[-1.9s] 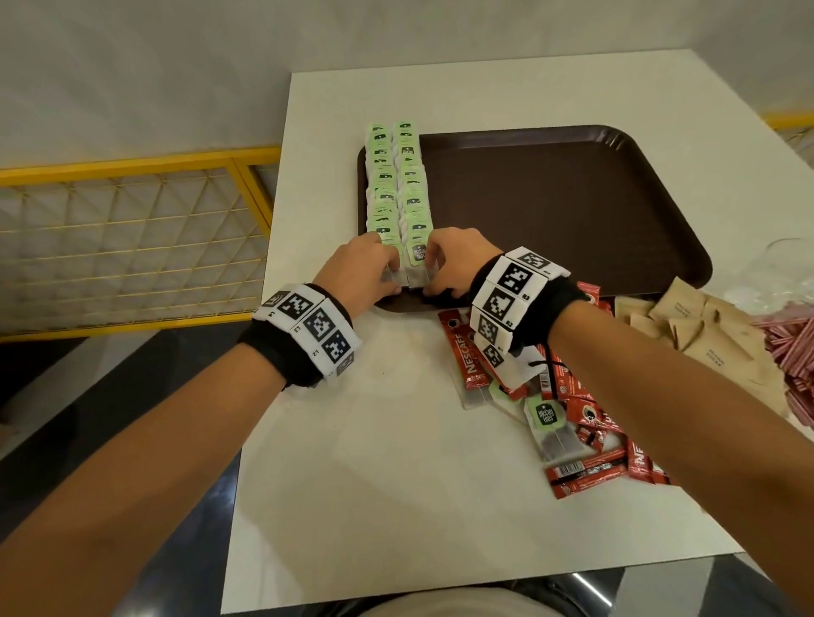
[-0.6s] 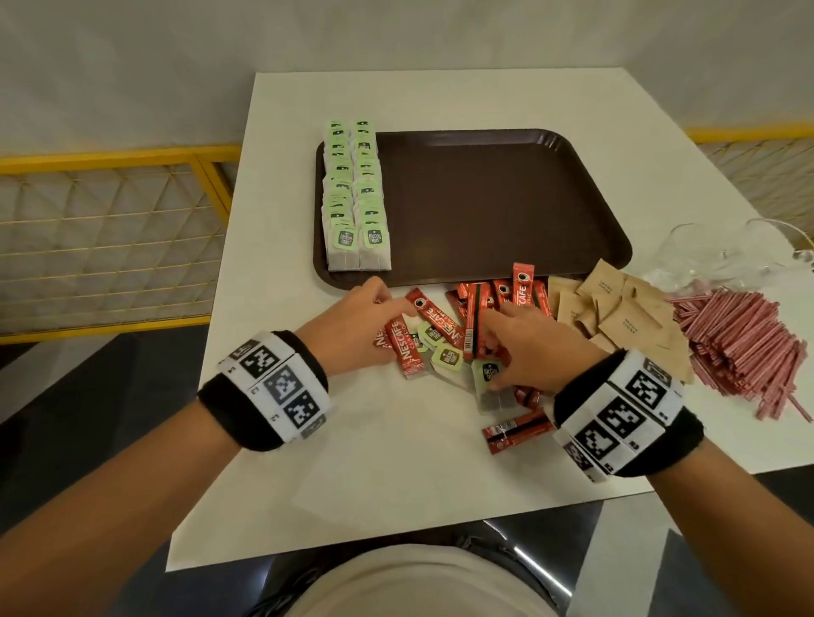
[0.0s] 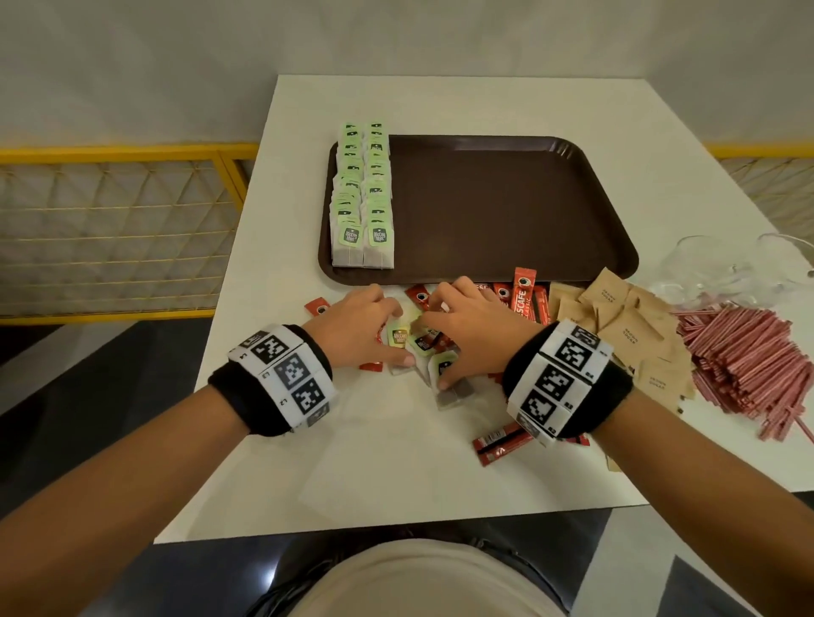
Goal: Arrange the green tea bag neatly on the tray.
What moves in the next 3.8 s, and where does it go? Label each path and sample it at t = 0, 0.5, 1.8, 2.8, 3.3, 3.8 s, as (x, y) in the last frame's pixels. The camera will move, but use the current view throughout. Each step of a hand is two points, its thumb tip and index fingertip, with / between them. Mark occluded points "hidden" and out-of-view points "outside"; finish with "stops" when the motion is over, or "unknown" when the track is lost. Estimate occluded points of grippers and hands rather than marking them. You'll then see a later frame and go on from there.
green tea bag: (399, 341) (398, 306) (358, 250) (352, 243) (348, 240) (343, 229)
green tea bag: (426, 346) (443, 314) (396, 269) (377, 250) (370, 239) (374, 240)
green tea bag: (448, 378) (400, 354) stops
red coffee stick: (371, 365) (357, 336) stops
left hand: (415, 357)/(402, 316) (437, 313)/(421, 322) (346, 255)/(349, 236) (355, 266)/(356, 248) (356, 263)/(354, 245) (380, 279)/(379, 266)
right hand: (428, 383)/(409, 324) (417, 334)/(417, 322) (411, 265)/(407, 260) (380, 273)/(388, 254) (374, 266)/(382, 249) (398, 267)/(397, 252)

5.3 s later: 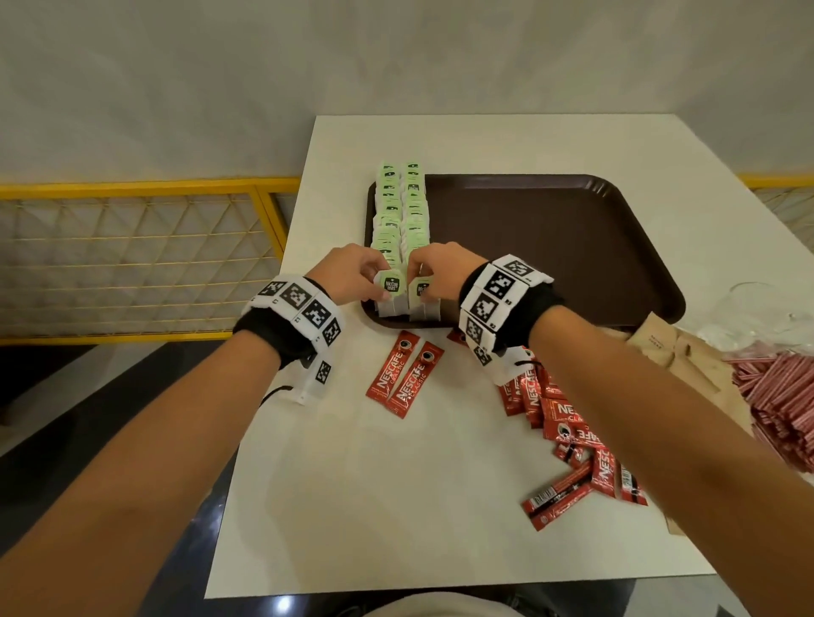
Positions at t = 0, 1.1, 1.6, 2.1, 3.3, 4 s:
left hand: (391, 298)/(390, 279) (405, 305)/(397, 267) (405, 299)/(389, 260) (404, 285)/(362, 244) (401, 304)/(397, 267) (400, 290)/(371, 251)
right hand: (423, 293)/(410, 277) (419, 312)/(427, 285) (413, 305)/(438, 252) (401, 298)/(435, 253) (413, 310)/(424, 276) (418, 291)/(432, 281)

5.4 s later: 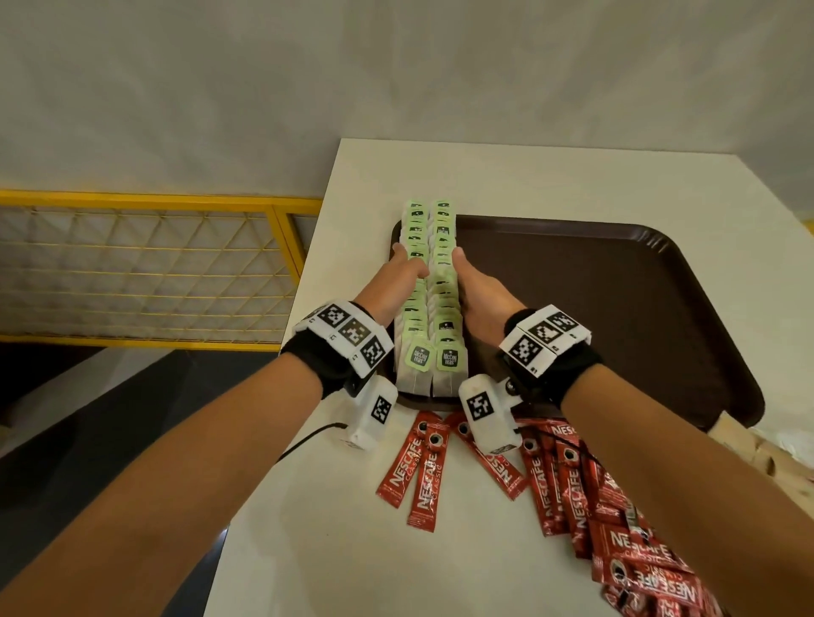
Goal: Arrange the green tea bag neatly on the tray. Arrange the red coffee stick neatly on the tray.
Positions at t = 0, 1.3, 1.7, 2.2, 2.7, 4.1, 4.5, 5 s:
red coffee stick: (496, 464) (496, 464) (496, 464) (496, 464) (496, 464) (561, 437) (625, 455) (608, 448)
bunch of red coffee sticks: hidden hidden hidden hidden hidden (453, 474) (492, 488) (520, 484)
left hand: (426, 273)/(396, 245) (379, 309)/(385, 279) (429, 335)/(426, 296) (417, 362)/(417, 335) (421, 375)/(412, 341) (468, 487)/(448, 475) (525, 452)/(520, 476) (553, 512)/(514, 451)
right hand: (442, 246)/(449, 268) (463, 181)/(458, 222) (460, 306)/(483, 291) (454, 364)/(465, 344) (461, 364)/(467, 350) (550, 448)/(555, 453) (603, 472)/(621, 473) (584, 483)/(601, 425)

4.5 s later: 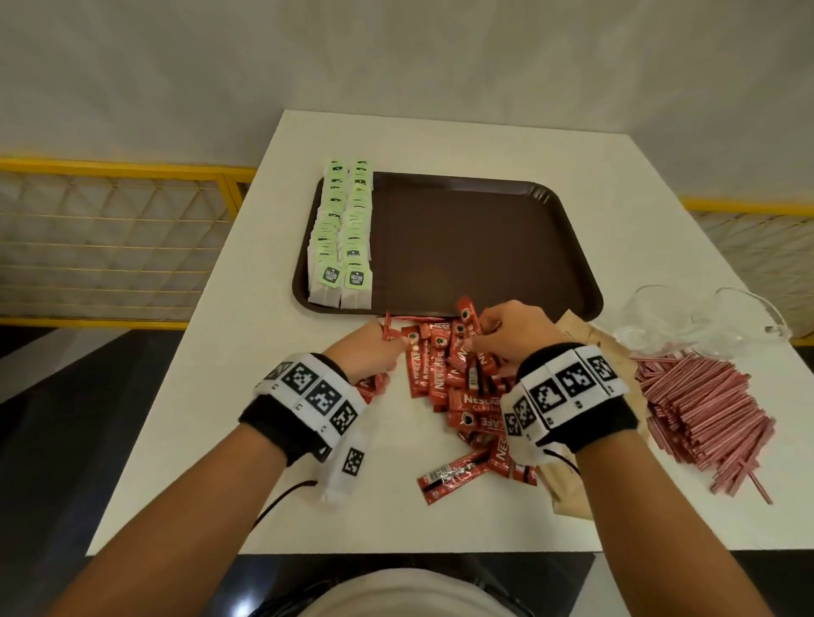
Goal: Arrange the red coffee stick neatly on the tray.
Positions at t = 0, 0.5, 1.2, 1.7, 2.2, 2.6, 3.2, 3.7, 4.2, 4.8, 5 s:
bunch of red coffee sticks: (379, 363) (405, 364) (348, 307) (340, 284) (323, 283) (331, 271) (299, 207) (274, 180) (287, 171) (316, 177) (323, 174)
small bunch of red coffee sticks: hidden hidden (458, 285) (356, 254) (357, 263) hidden hidden hidden hidden hidden hidden
red coffee stick: hidden hidden hidden hidden hidden (385, 225) (359, 213) (408, 169) (404, 185) (395, 171) (395, 171)
left hand: (407, 335)/(401, 352) (425, 378)/(406, 344) (389, 300)/(376, 301) (375, 260)/(384, 256) (339, 248)/(358, 247) (354, 256)/(358, 240) (329, 215)/(329, 193) (296, 163)/(300, 157) (305, 150)/(311, 148) (335, 157)/(346, 155) (345, 142)/(357, 153)
right hand: (462, 343)/(476, 344) (450, 356)/(472, 318) (440, 314)/(447, 279) (338, 301)/(354, 237) (351, 254)/(349, 244) (370, 231)/(371, 226) (387, 190)/(375, 195) (427, 169)/(426, 169) (418, 184)/(436, 188) (379, 118)/(393, 135) (336, 129)/(336, 130)

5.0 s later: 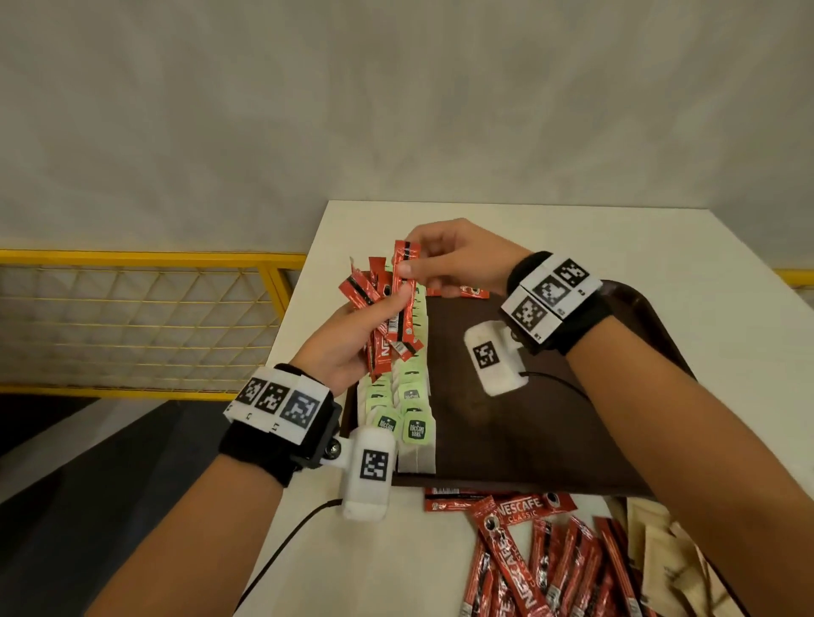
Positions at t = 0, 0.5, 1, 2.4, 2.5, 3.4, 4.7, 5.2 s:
bunch of red coffee sticks: (382, 318) (345, 310) (360, 289) (372, 298) (375, 297) (355, 304) (348, 294) (346, 295)
red coffee stick: (404, 280) (412, 292) (424, 283) (440, 288) stops
red coffee stick: hidden hidden hidden hidden hidden (412, 279) (460, 306) (453, 296)
left hand: (410, 288)/(420, 286) (373, 289)/(372, 285) (396, 277)/(386, 267) (385, 257)/(395, 273) (387, 254)/(398, 268) (385, 275)/(389, 278) (371, 262)/(371, 268) (369, 261)/(368, 272)
right hand: (399, 269)/(398, 268) (433, 290)/(424, 283) (459, 285)/(456, 274) (484, 262)/(492, 263) (459, 244)/(469, 250) (437, 287)/(436, 266) (473, 308)/(473, 302) (465, 299)/(466, 291)

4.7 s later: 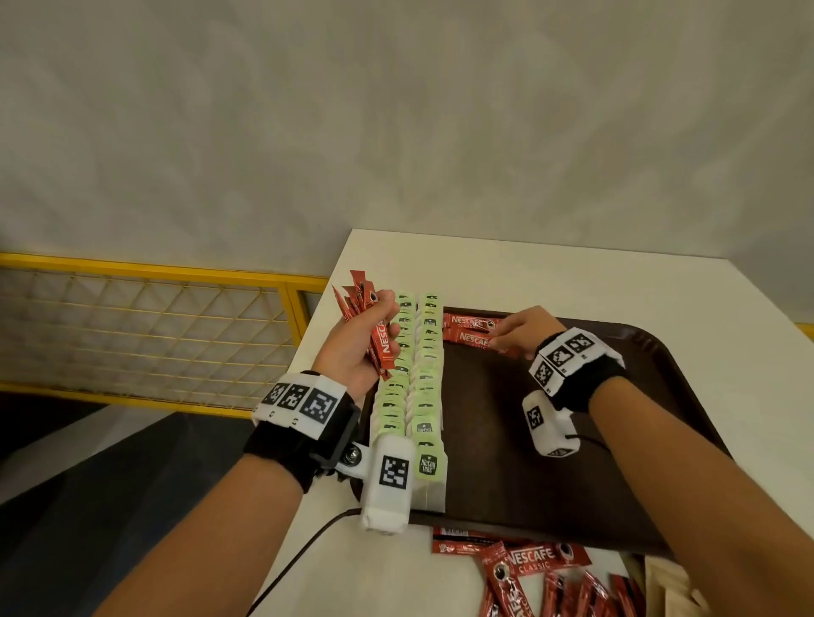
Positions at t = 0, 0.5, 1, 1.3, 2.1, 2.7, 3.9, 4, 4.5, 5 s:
bunch of red coffee sticks: (369, 323) (367, 324) (375, 324) (381, 327) (406, 336) (386, 341) (367, 332) (372, 335) (378, 340) (389, 348)
red coffee stick: hidden hidden hidden hidden (434, 336) (448, 339) (472, 338) (472, 338) (472, 338) hidden
left hand: (394, 293)/(393, 299) (392, 292)/(390, 303) (404, 297)/(404, 309) (402, 308)/(410, 305) (438, 318)/(438, 315) (430, 348)/(427, 335) (391, 315)/(390, 317) (395, 318)/(395, 319) (402, 330)/(409, 321) (433, 340)/(433, 333)
right hand: (489, 343)/(489, 338) (481, 333)/(483, 326) (482, 328)/(480, 321) (480, 326)/(479, 321) (434, 357)/(439, 351) (480, 324)/(485, 330) (488, 341)/(501, 340) (488, 341)/(501, 341) (495, 340)/(508, 332) (460, 331)/(458, 332)

